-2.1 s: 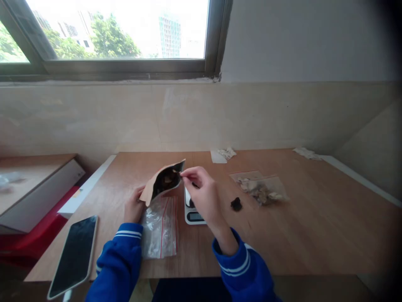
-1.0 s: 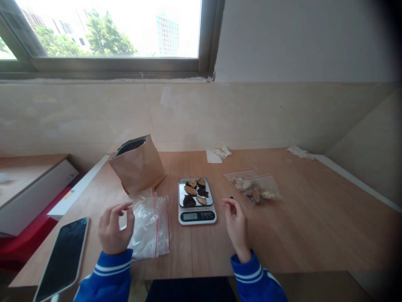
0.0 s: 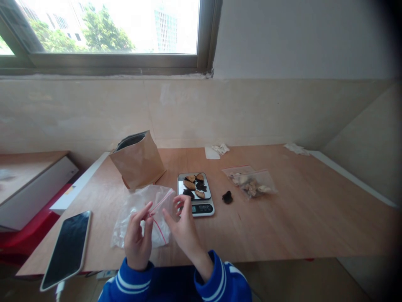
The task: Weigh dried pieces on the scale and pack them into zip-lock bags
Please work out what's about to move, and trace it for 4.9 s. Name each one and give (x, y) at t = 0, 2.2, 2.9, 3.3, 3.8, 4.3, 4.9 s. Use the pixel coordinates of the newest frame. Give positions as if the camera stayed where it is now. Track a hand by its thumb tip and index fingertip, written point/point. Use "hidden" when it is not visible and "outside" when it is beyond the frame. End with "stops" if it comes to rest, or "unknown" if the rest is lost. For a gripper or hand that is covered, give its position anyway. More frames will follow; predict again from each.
clear zip-lock bag with red seal: (155, 212) (162, 198) (166, 199) (167, 199) (162, 199) stops
round dark dried slice: (188, 194) (186, 197) (163, 202) (163, 203) (162, 201) (162, 202) hidden
pale oval dried slice: (200, 194) (192, 197) hidden hidden hidden hidden hidden
dark dried chunk: (201, 187) (201, 187) (201, 187) (195, 180) (170, 198) (171, 199) hidden
bunch of tan dried slices: (191, 182) (191, 182) (191, 182) (191, 182) (189, 182) (194, 176) (162, 181)
left hand: (152, 219)/(151, 204) (149, 200)/(152, 192) (152, 204)/(153, 196) (152, 205)/(153, 196) (150, 203)/(151, 196) (147, 202)/(150, 196) unknown
right hand: (165, 210)/(173, 201) (193, 201)/(187, 200) (202, 188)/(198, 184) (199, 184)/(197, 183) (186, 187)/(187, 174) (189, 177)/(191, 171) (160, 180)/(164, 176)

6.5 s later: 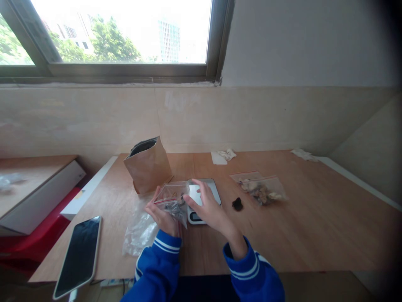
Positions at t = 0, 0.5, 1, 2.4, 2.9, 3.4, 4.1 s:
clear zip-lock bag with red seal: (174, 204) (198, 212) (203, 219) (206, 222) stops
left hand: (150, 204)/(156, 193) (174, 205)/(170, 194) (187, 210)/(188, 206) (182, 210)/(185, 207) (183, 212)/(183, 211) (185, 212)/(185, 211) (187, 214)/(185, 211)
right hand: (185, 198)/(189, 181) (214, 203)/(201, 200) (221, 209)/(215, 208) (229, 210)/(225, 211) (231, 211)/(226, 209) stops

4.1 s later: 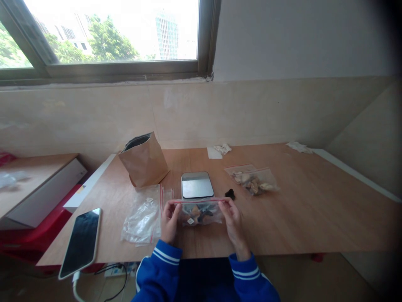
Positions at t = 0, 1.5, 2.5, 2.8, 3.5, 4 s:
left hand: (180, 205)/(179, 203) (186, 209)/(186, 208) (189, 210)/(189, 209) (189, 210)/(188, 210) (192, 212)/(191, 211) (192, 212)/(191, 214)
right hand: (220, 203)/(219, 201) (212, 206)/(210, 201) (210, 209)/(207, 205) (207, 211)/(206, 211) (207, 212)/(205, 210) (204, 212)/(205, 216)

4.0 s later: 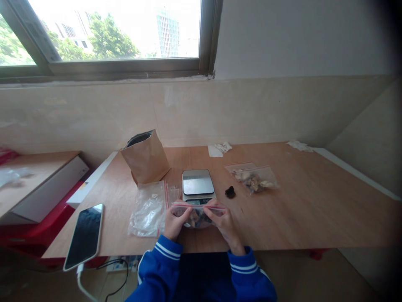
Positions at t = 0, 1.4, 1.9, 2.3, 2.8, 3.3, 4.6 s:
left hand: (192, 208)/(191, 210) (192, 209)/(191, 210) (192, 209)/(191, 211) (192, 208)/(192, 210) (194, 212)/(194, 212) (193, 211)/(193, 212) (176, 199)/(186, 208)
right hand: (204, 208)/(205, 212) (201, 211)/(199, 204) (201, 209)/(200, 212) (199, 211)/(199, 212) (198, 211)/(197, 212) (196, 211)/(195, 213) (210, 203)/(204, 206)

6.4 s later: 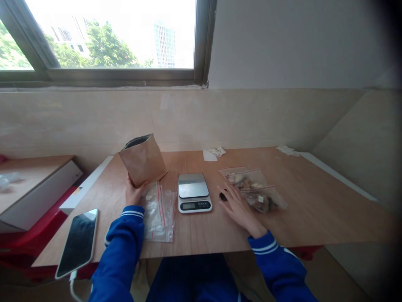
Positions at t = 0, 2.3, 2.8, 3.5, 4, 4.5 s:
brown paper pouch with red label: (143, 160) (158, 190) (159, 191) (157, 186) (157, 182) (155, 176)
black lumpy dried piece: (223, 196) (197, 181) stops
left hand: (149, 182)/(137, 175) (145, 190)/(146, 184) (144, 190)/(146, 184) (147, 189)/(146, 184) stops

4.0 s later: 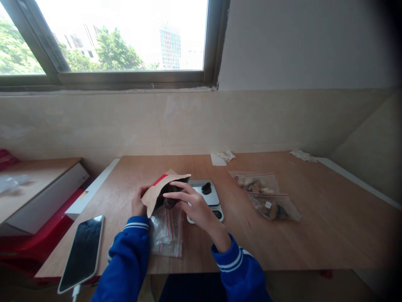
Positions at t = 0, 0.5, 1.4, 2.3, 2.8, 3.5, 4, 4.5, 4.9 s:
brown paper pouch with red label: (163, 188) (161, 181) (160, 179) (165, 188) (170, 198) (169, 197) (164, 180) stops
brown dried slice with dark rim: hidden (209, 177) (196, 189) stops
large dark dried slice: hidden (203, 188) (212, 195) (207, 196) stops
right hand: (179, 200)/(164, 196) (204, 185)/(206, 173) (211, 198)/(214, 193) (175, 197)/(169, 199) unknown

